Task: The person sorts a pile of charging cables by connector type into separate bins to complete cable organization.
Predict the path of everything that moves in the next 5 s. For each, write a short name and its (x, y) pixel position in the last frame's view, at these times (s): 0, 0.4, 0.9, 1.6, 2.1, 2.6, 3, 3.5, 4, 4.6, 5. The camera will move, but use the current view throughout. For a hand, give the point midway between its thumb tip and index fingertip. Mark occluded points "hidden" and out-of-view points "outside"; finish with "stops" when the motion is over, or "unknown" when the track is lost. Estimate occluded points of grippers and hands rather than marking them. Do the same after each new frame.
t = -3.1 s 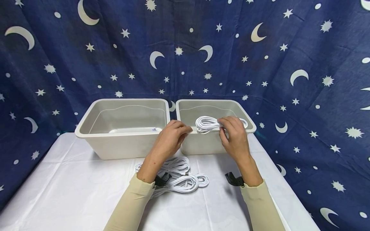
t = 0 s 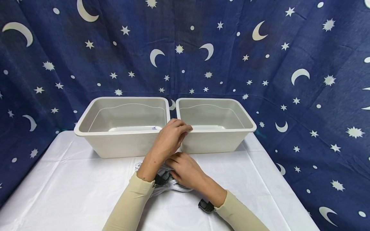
coiled white charging cable: (167, 167) (167, 167) (167, 167) (173, 160) (183, 155) (192, 150) (200, 146) (213, 135) (222, 126) (218, 124) hidden
right hand: (169, 168) (169, 168) (170, 167) (176, 160) (185, 155) (196, 150) (204, 146) (218, 135) (226, 125) (223, 123) (221, 124)

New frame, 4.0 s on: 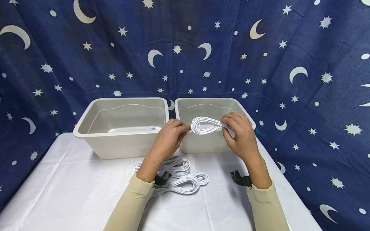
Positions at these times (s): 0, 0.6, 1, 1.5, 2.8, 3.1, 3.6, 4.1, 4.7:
right hand: (224, 124) (221, 122) (220, 123) (211, 130) (180, 169) (177, 177) (175, 187) stops

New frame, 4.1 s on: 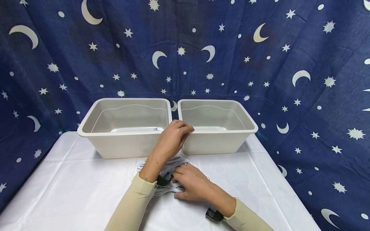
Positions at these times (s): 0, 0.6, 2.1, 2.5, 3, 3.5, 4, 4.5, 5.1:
coiled white cable with USB plug: (175, 188) (176, 186) (197, 165) (205, 157) (212, 145) (220, 133) (224, 125) hidden hidden
right hand: (175, 191) (177, 189) (200, 165) (207, 157) (215, 145) (223, 133) (228, 124) (229, 122) (221, 132)

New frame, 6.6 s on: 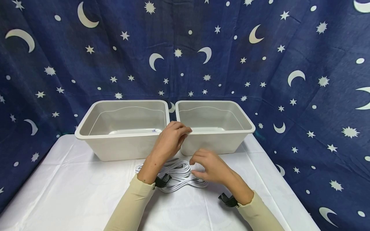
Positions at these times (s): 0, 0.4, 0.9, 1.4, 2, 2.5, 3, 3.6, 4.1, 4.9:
coiled white charging cable: (186, 182) (186, 182) (186, 182) (187, 182) (189, 182) (192, 181) (197, 175) (205, 166) (212, 158) (219, 142)
right hand: (193, 170) (191, 178) (188, 183) (189, 185) (192, 184) (195, 183) (200, 177) (208, 168) (214, 158) (222, 142)

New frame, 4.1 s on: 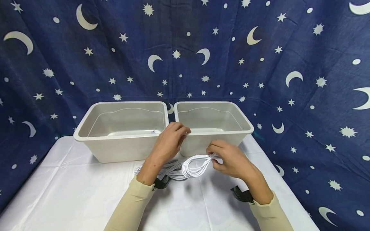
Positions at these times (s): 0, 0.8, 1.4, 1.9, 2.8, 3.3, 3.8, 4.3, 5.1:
coiled white charging cable: (210, 158) (217, 142) (220, 133) (221, 128) hidden hidden hidden hidden hidden
right hand: (213, 158) (221, 143) (223, 131) (224, 127) (221, 130) (212, 136) (201, 144) (190, 152) (175, 169)

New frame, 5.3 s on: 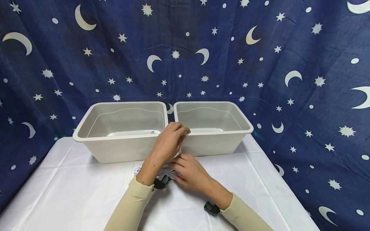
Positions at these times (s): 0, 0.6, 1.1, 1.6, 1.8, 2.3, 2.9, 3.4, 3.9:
coiled white charging cable: (167, 172) (167, 172) (166, 173) (169, 175) (170, 175) (175, 175) (184, 169) (190, 163) (196, 155)
right hand: (173, 172) (168, 177) (169, 178) (172, 179) (172, 179) (177, 177) (186, 170) (191, 162) (198, 155)

